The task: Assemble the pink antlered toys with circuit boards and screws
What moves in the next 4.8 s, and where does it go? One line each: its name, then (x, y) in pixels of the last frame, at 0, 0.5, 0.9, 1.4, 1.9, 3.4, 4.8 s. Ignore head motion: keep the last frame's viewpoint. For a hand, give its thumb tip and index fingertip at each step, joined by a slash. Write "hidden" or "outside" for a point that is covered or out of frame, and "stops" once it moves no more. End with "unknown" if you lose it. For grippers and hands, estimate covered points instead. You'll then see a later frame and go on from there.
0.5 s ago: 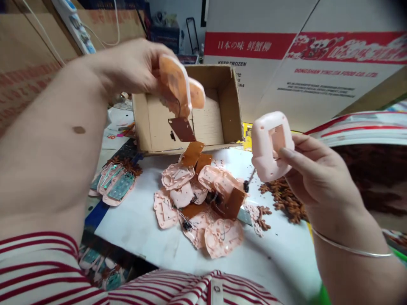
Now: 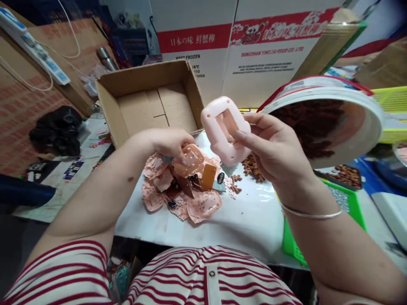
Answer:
pink plastic toy shell: (226, 130) (283, 192) (269, 245) (235, 271) (210, 260) (218, 253) (229, 291)
green and brown circuit board: (219, 181) hidden hidden hidden (229, 228) (238, 249) (236, 279)
left hand: (183, 162)/(190, 157) (193, 162)/(193, 145) (229, 239)/(221, 230) (200, 227)/(237, 232) (179, 228)/(212, 224) (207, 274)/(218, 222) (216, 274)/(234, 250)
right hand: (232, 133)/(235, 125) (276, 183)/(271, 165) (261, 230)/(257, 209) (237, 285)/(230, 286) (241, 248)/(227, 219) (243, 228)/(239, 221) (243, 261)/(228, 257)

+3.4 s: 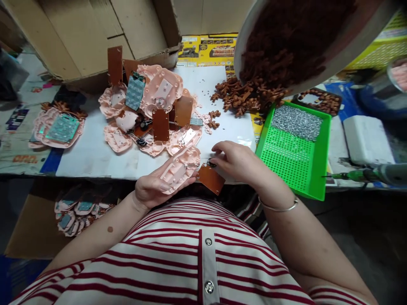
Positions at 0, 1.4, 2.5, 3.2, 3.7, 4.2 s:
pink plastic toy shell: (180, 169) (179, 183) (177, 170) (185, 187) (188, 187) (191, 187)
green and brown circuit board: (211, 179) (202, 194) (198, 181) (216, 158) (206, 151) (215, 152)
left hand: (171, 188)/(188, 152) (172, 179)/(198, 165) (184, 156)/(186, 155) (192, 171)/(197, 171) (208, 179)/(201, 170) (199, 171)/(197, 167)
right hand: (215, 158)/(213, 154) (205, 173)/(190, 170) (196, 193)/(195, 152) (210, 160)/(216, 176) (203, 150)/(211, 173) (212, 150)/(218, 172)

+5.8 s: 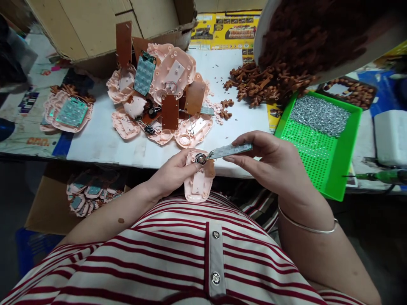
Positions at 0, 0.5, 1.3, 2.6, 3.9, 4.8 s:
pink plastic toy shell: (198, 176) (200, 177) (198, 171) (197, 176) (196, 166) (193, 168)
green and brown circuit board: (230, 151) (228, 147) (200, 172) (201, 165) (200, 169) (195, 170)
left hand: (206, 164)/(205, 159) (208, 169)/(208, 160) (199, 160)/(202, 151) (201, 160)/(201, 152) (196, 156)/(196, 143) (198, 161)/(200, 147)
right hand: (224, 158)/(233, 149) (217, 140)/(225, 151) (208, 188)/(198, 179) (210, 172)/(197, 165) (206, 182)/(196, 175) (190, 192)/(197, 161)

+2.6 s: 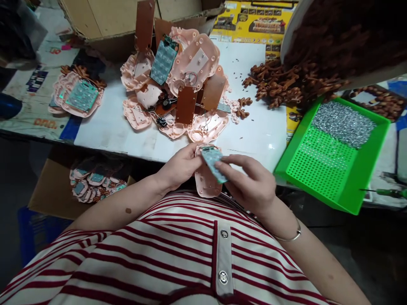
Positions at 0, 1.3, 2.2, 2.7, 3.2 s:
pink plastic toy shell: (207, 174) (208, 164) (206, 165) (217, 158) (232, 158)
green and brown circuit board: (215, 164) (212, 167) (207, 167) (220, 159) (233, 157)
left hand: (214, 158)/(213, 150) (210, 153)/(209, 140) (212, 158)/(213, 145) (232, 165)/(230, 141) (248, 159)/(243, 149)
right hand: (223, 172)/(212, 163) (217, 181)/(209, 173) (200, 190)/(211, 159) (206, 178)/(232, 138) (236, 165)/(240, 140)

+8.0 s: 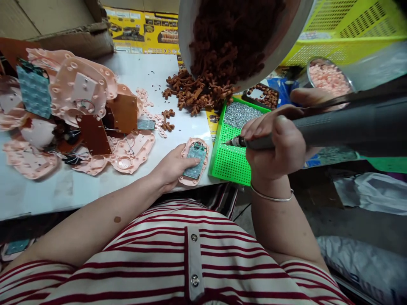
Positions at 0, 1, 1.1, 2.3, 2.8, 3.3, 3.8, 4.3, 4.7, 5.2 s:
pink plastic toy shell: (193, 162) (193, 157) (192, 158) (193, 159) (191, 162) (156, 182) (148, 183) (149, 188) (152, 189) (148, 191)
green and brown circuit board: (195, 161) (193, 157) (193, 158) (194, 158) (192, 162) (156, 182) (148, 183) (150, 188) (154, 189) (150, 191)
grey electric screwdriver: (334, 125) (324, 169) (320, 179) (294, 207) (308, 194) (319, 184) stops
brown plastic antler piece: hidden hidden hidden hidden hidden hidden (178, 122) (178, 154) (172, 158) (168, 159)
left hand: (204, 162)/(202, 151) (203, 157)/(196, 146) (203, 157)/(197, 146) (204, 160)/(200, 148) (202, 164)/(199, 149) (163, 186)/(166, 164) (151, 186)/(161, 164) (156, 192)/(165, 171) (159, 193)/(166, 173) (155, 195)/(166, 178)
right hand: (270, 124)/(283, 100) (279, 146)/(294, 121) (278, 156)/(295, 130) (223, 185)/(235, 176) unknown

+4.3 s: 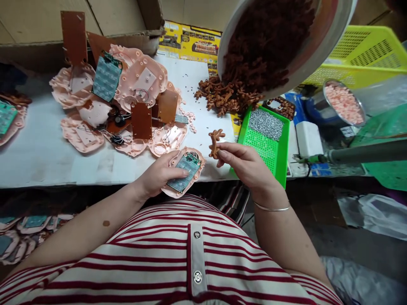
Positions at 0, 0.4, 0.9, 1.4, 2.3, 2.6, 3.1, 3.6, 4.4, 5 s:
green and brown circuit board: (184, 172) (187, 174) (186, 173) (187, 176) (188, 177) (188, 178) (189, 177) (190, 178) (189, 175) (183, 173)
brown plastic antler piece: (216, 143) (205, 148) (205, 147) (204, 152) (203, 155) (203, 156) (203, 154) (204, 156) (200, 152) (194, 151)
left hand: (194, 174)/(195, 160) (195, 176)/(197, 162) (194, 176)/(199, 165) (195, 179)/(198, 167) (195, 180)/(196, 169) (194, 183)/(198, 170) (197, 181)/(197, 168) (196, 182)/(198, 170) (196, 178)/(198, 164) (194, 179)/(196, 167)
right hand: (217, 154)/(211, 153) (209, 159)/(201, 155) (206, 149)/(208, 152) (202, 156)/(204, 144) (203, 156)/(204, 147) (205, 157)/(205, 149) (203, 154)/(205, 147) (201, 158)/(203, 150) (206, 156)/(204, 156) (207, 161)/(206, 154)

